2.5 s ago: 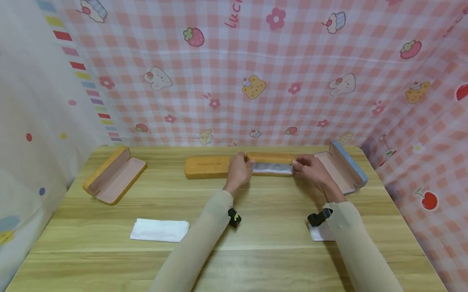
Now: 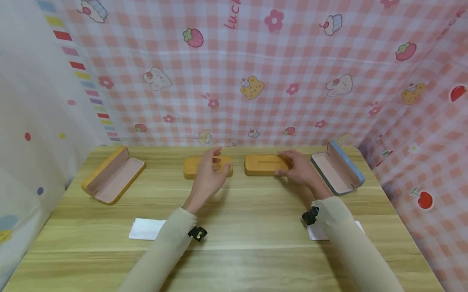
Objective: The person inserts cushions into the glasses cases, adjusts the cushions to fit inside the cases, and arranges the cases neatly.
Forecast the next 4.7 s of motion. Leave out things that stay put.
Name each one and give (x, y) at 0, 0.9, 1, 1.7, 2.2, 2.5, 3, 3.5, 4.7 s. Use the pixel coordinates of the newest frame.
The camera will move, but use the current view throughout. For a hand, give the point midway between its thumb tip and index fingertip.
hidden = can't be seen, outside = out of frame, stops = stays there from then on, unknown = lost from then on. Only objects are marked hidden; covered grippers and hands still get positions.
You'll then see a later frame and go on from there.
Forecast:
orange glasses case: (114, 176) (114, 176) (114, 176) (114, 176) (114, 176) (114, 176) (113, 176) (114, 176) (132, 181)
left hand: (226, 155) (165, 166) (156, 167) (111, 164) (98, 176) (106, 181) (105, 189) (107, 192) (122, 193)

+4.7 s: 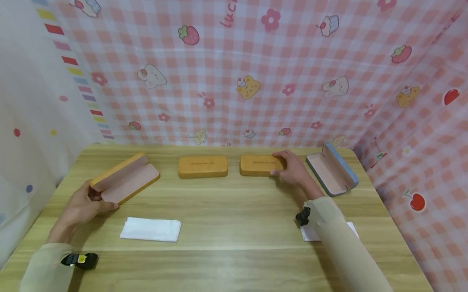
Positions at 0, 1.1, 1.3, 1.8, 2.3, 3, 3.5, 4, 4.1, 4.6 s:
orange glasses case: (125, 180) (148, 187) (150, 188) (150, 190) (158, 193) (178, 192) (192, 190) (203, 190) stops
left hand: (115, 192) (135, 191) (138, 191) (138, 190) (144, 192) (162, 191) (174, 190) (184, 190) stops

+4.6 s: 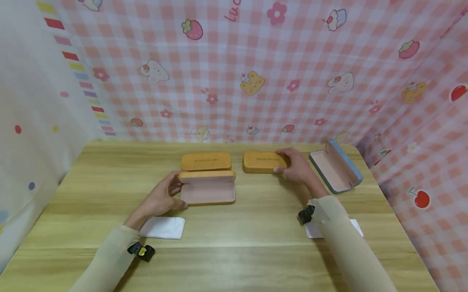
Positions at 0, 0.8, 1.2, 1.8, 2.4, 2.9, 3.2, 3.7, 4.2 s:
left hand: (188, 186) (157, 178) (140, 182) (126, 193) (127, 208) (131, 214) (133, 215) (135, 218) (136, 219)
right hand: (273, 158) (264, 159) (258, 165) (241, 184) (209, 209) (193, 215) (187, 217) (183, 218) (184, 220)

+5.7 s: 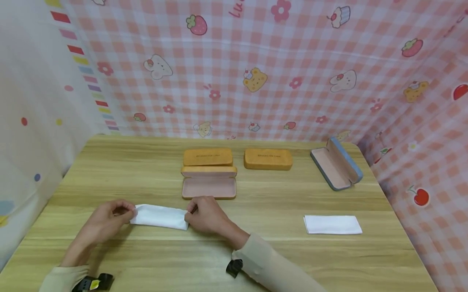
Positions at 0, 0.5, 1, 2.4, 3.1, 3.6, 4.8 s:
white folded cloth cushion: (159, 217) (162, 215) (169, 213) (194, 197) (205, 190) (209, 187) (209, 188)
left hand: (139, 208) (143, 209) (148, 207) (172, 193) (183, 186) (187, 184) (187, 184)
right hand: (190, 212) (189, 208) (194, 205) (220, 192) (229, 186) stops

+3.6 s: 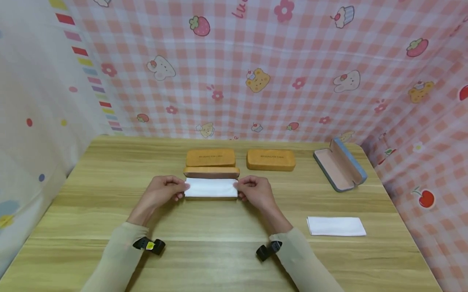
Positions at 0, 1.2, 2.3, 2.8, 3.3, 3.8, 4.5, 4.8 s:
left hand: (189, 184) (189, 184) (184, 179) (184, 170) (188, 171) (188, 171) (188, 176) (187, 177)
right hand: (235, 183) (234, 184) (239, 180) (240, 172) (237, 171) (235, 172) (235, 177) (235, 179)

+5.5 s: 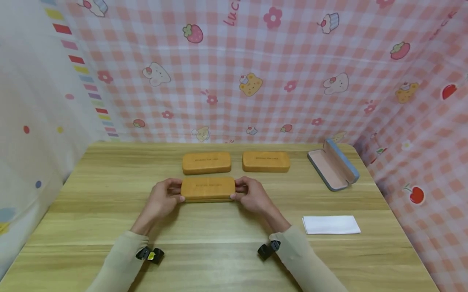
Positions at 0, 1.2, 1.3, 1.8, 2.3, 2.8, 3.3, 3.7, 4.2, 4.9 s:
left hand: (185, 189) (194, 186) stops
right hand: (231, 188) (238, 182) (240, 181) (258, 173) (290, 162) (320, 156) (336, 159) (334, 169) (335, 172) (336, 174)

